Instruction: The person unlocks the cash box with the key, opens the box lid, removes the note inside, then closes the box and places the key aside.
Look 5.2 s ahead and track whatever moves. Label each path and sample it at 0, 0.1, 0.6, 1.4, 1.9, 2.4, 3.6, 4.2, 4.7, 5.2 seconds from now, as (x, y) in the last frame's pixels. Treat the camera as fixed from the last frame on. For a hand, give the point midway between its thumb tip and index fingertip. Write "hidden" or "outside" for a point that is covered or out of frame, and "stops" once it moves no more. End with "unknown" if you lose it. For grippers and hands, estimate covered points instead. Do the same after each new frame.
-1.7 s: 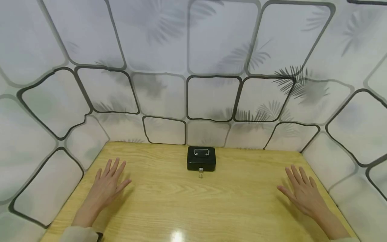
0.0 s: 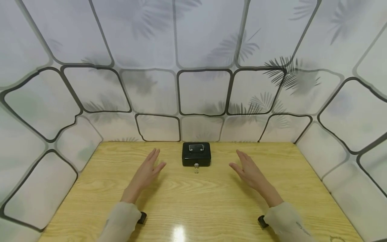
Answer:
black metal cash box: (197, 155) (197, 155) (197, 155) (196, 155) (196, 154) (197, 157) (198, 173) (198, 180) stops
small silver keys on a ring: (197, 168) (197, 168) (197, 168) (197, 168) (197, 168) (197, 171) (198, 189) (198, 198) stops
left hand: (162, 155) (165, 155) (176, 150) (184, 150) (184, 149) (184, 152) (185, 169) (184, 177) stops
right hand: (234, 156) (230, 156) (217, 153) (211, 149) (209, 150) (209, 152) (211, 168) (212, 175) (212, 178) (214, 185)

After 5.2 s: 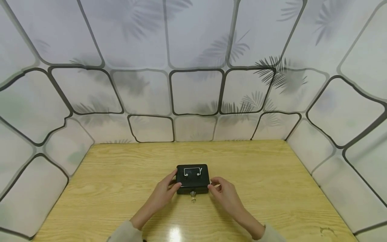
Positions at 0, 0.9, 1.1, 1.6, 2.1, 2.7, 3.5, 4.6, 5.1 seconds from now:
right hand: (208, 184) (192, 201) (191, 201) (192, 203) (191, 203) (189, 200) (192, 199) (206, 181) (206, 180)

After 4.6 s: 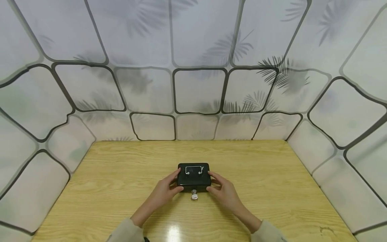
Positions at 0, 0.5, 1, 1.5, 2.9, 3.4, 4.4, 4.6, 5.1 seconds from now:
left hand: (182, 177) (180, 177) (181, 175) (180, 168) (179, 149) (179, 146) (179, 146) (178, 147) (177, 153)
right hand: (207, 179) (207, 179) (207, 177) (209, 169) (207, 149) (208, 146) (208, 147) (209, 148) (209, 158)

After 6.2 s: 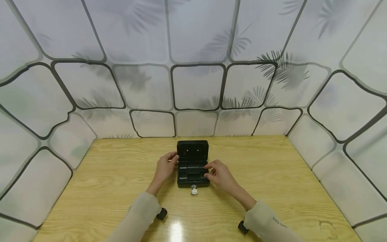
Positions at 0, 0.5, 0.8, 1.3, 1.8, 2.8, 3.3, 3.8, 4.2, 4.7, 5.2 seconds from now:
black plastic coin tray: (193, 173) (193, 173) (193, 173) (193, 173) (193, 172) (194, 170) (199, 170) (211, 169) (224, 167) (238, 165) (247, 164)
right hand: (204, 171) (204, 172) (204, 171) (203, 172) (201, 172) (202, 170) (207, 170) (219, 170) (231, 169) (246, 167) (254, 166)

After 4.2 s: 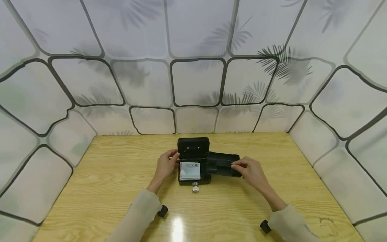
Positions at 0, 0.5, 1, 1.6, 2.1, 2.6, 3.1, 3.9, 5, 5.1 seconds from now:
black plastic coin tray: (224, 165) (238, 162) (247, 161) (243, 156) (232, 152) (229, 150) stops
right hand: (231, 166) (246, 164) (254, 163) (250, 157) (240, 153) (236, 150) (235, 149) (236, 148) (204, 163) (201, 165)

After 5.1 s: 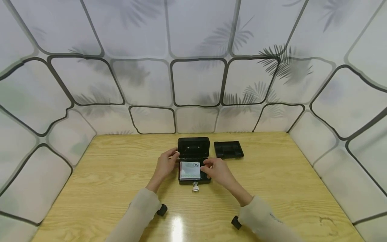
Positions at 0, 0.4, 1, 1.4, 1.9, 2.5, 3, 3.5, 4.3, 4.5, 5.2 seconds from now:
folded pale green 50 banknote: (190, 170) (190, 170) (189, 169) (189, 169) (191, 163) (209, 157) (232, 159) (235, 170) (227, 174) stops
right hand: (202, 165) (198, 173) (197, 168) (194, 171) (198, 167) (215, 160) (239, 162) (243, 172) (234, 176) stops

